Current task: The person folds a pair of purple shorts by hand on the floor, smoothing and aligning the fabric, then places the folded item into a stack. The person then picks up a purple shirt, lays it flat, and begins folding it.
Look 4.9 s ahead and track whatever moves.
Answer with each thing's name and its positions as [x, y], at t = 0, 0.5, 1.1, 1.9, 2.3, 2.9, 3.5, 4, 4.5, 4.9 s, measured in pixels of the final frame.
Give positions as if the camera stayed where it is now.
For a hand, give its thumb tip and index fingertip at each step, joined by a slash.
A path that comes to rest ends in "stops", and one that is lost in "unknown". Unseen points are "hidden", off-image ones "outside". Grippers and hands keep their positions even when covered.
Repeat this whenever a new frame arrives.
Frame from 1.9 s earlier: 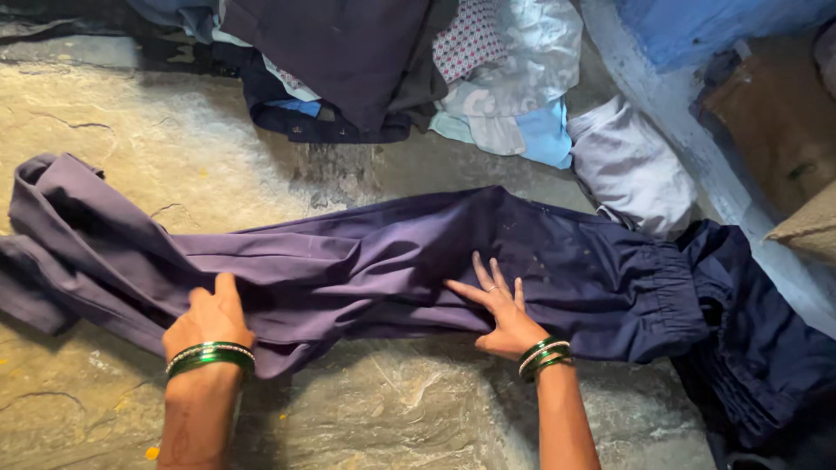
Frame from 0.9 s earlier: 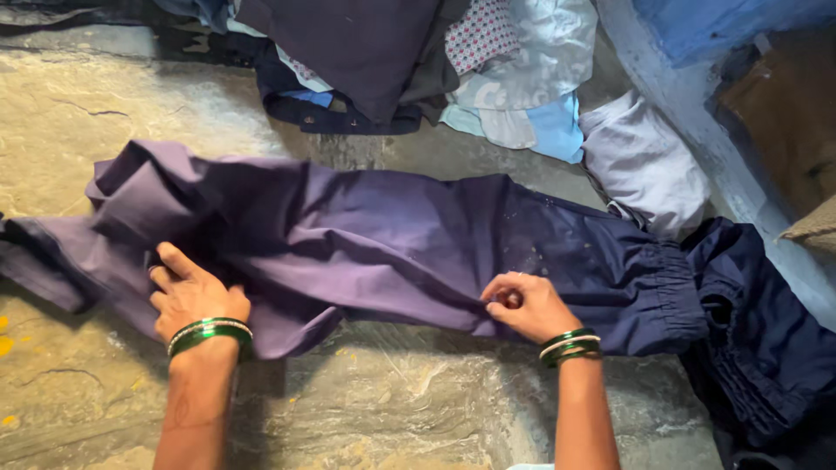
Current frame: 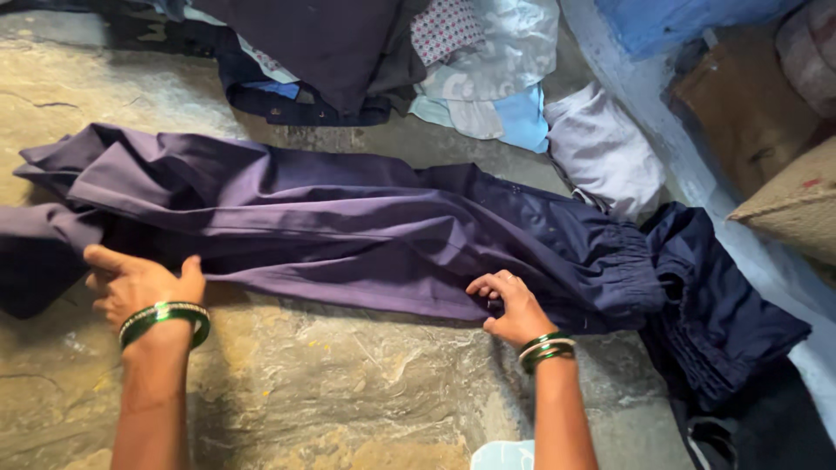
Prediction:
purple trousers with elastic waistband: [359, 235] [361, 263] [340, 250] [379, 248] [377, 236] [338, 231] [368, 240] [401, 234] [399, 228] [404, 220]
left hand: [188, 255]/[80, 245] [150, 248]/[116, 277] [130, 237]/[137, 241] [260, 246]/[251, 231] [242, 234]/[262, 237] [118, 257]/[135, 251] [124, 328]/[56, 306] [196, 315]/[161, 320] [205, 298]/[163, 290] [246, 350]/[189, 311]
right hand: [489, 320]/[475, 295] [544, 335]/[527, 329] [484, 312]/[500, 263] outside outside [442, 317]/[425, 277] [504, 315]/[491, 268] [496, 400]/[458, 320] [491, 376]/[468, 314] [487, 316]/[483, 286]

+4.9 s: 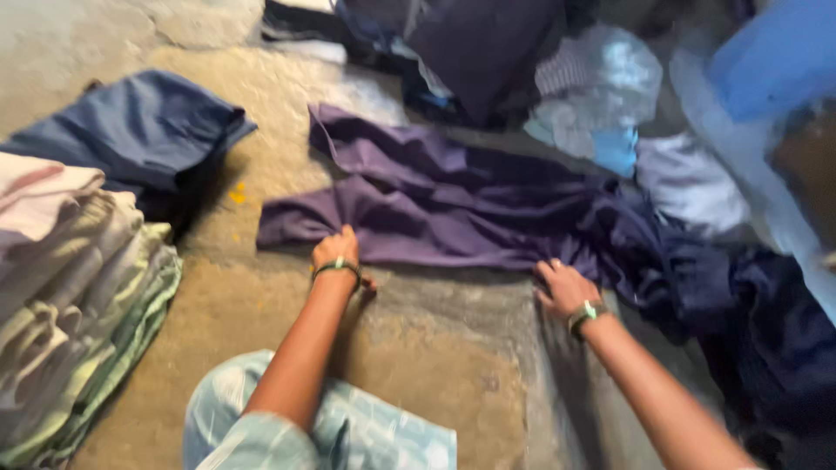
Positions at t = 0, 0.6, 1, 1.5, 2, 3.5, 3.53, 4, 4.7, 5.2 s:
purple trousers with elastic waistband: [483, 209] [457, 168] [445, 175] [445, 197] [450, 210] [451, 220] [448, 221] [438, 222] [446, 196] [441, 223]
left hand: [364, 275]/[340, 241] [241, 142]/[220, 111] [210, 172]/[213, 154] [229, 221]/[227, 207] [224, 232]/[211, 216] [326, 241]/[298, 198] [322, 241]/[294, 198] [337, 250]/[307, 199] [367, 225]/[356, 188] [356, 201]/[348, 179]
right hand: [536, 296]/[536, 273] [560, 192]/[556, 189] [520, 221]/[509, 203] [544, 265]/[537, 231] [613, 272]/[596, 256] [535, 233]/[533, 220] [528, 225]/[525, 214] [457, 229]/[451, 197] [542, 204]/[544, 196] [529, 279]/[525, 254]

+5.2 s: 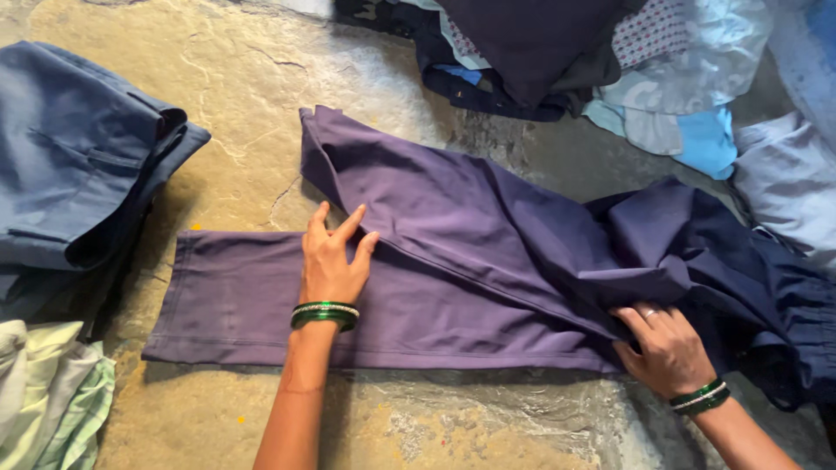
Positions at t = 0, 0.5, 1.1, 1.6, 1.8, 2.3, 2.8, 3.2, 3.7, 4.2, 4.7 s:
purple trousers with elastic waistband: [503, 268] [494, 265] [496, 300] [523, 299] [518, 300] [506, 293] [489, 291] [486, 287] [476, 277] [465, 286] [464, 296]
left hand: [375, 237]/[360, 201] [309, 216]/[291, 217] [176, 275]/[23, 262] [176, 335]/[134, 301] [227, 319]/[157, 303] [211, 283]/[165, 272] [222, 292]/[141, 294] [186, 308]/[132, 295] [209, 309]/[137, 305] [170, 298]/[118, 283] [221, 244]/[137, 181]
right hand: [619, 342]/[617, 309] [621, 335]/[618, 304] [638, 340]/[616, 312] [669, 353]/[642, 318] [671, 356]/[651, 313] [616, 358]/[618, 312] [550, 296]/[550, 277] [525, 214]/[522, 210] [516, 330]/[517, 311] [521, 369]/[509, 348] [502, 371]/[481, 338]

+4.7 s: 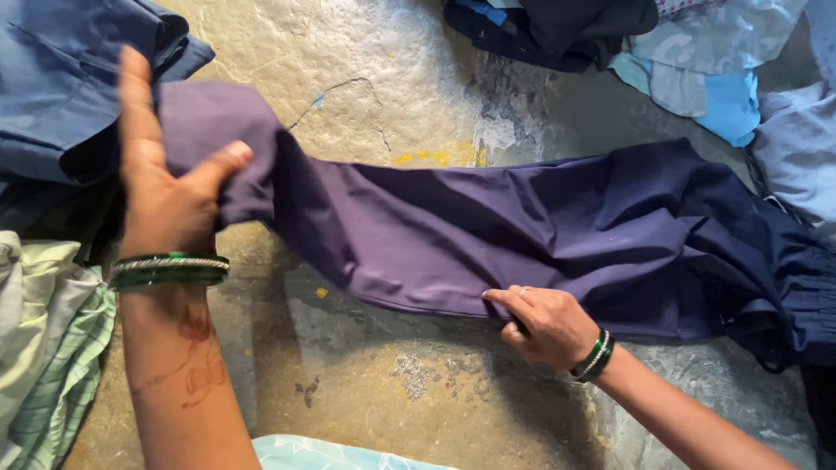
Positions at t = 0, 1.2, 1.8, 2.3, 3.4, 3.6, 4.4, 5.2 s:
purple trousers with elastic waistband: [490, 242] [452, 235] [460, 228] [468, 234] [466, 247] [468, 247] [472, 242] [470, 237]
left hand: [235, 153]/[137, 61] [138, 162]/[137, 164] [207, 155]/[168, 158] [193, 168]/[177, 190] [406, 251]/[354, 176] [408, 259]/[358, 173] [397, 269]/[347, 159] [380, 271]/[350, 247]
right hand: [507, 322]/[491, 289] [608, 149]/[611, 140] [616, 314]/[615, 278] [640, 321]/[627, 302] [521, 186]/[525, 174] [524, 175]/[531, 170] [628, 174]/[636, 170] [526, 347]/[514, 296]

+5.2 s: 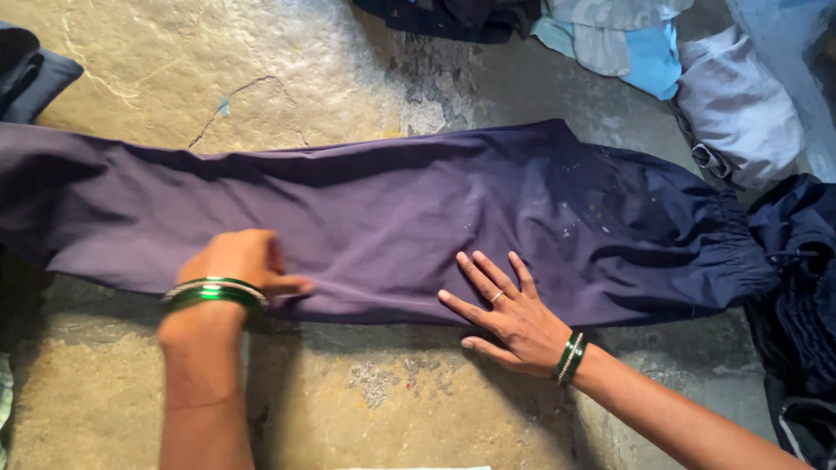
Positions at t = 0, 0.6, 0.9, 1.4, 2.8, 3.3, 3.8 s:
purple trousers with elastic waistband: [392, 232] [383, 225] [376, 221] [366, 240] [376, 241] [397, 235] [413, 235]
left hand: [299, 287]/[262, 264] [178, 273]/[43, 235] unknown
right hand: [466, 340]/[445, 291] [551, 280]/[549, 236] [637, 260]/[656, 224] [517, 263]/[511, 220] [673, 236]/[654, 245] [691, 251]/[697, 246] [719, 222]/[757, 198]

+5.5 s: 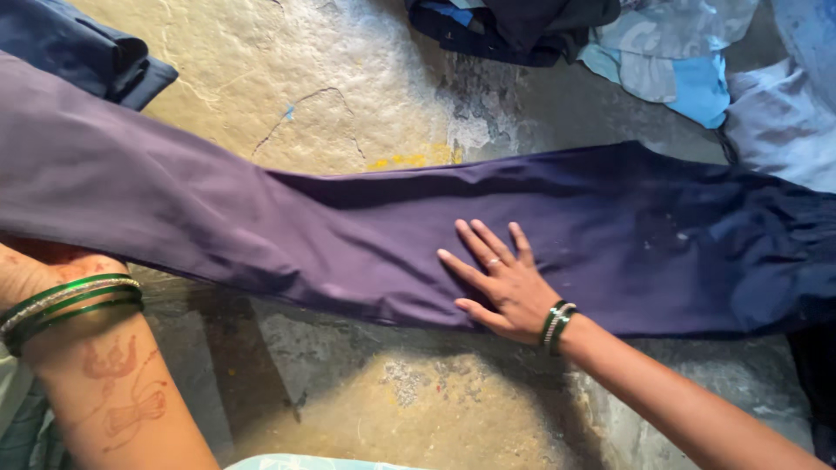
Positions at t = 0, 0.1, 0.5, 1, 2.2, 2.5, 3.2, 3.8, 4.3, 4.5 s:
purple trousers with elastic waistband: [425, 248] [416, 247] [536, 236] [535, 216] [513, 228] [506, 233] [526, 240] [538, 240] [530, 247] [539, 237]
right hand: [464, 302]/[447, 253] [441, 298]/[426, 248] [500, 200]/[461, 204] [602, 156]/[584, 132] [614, 233]/[612, 220] [612, 223]/[622, 195] [672, 270]/[670, 250] [718, 275]/[717, 257] [704, 277]/[739, 276] [704, 276]/[716, 290]

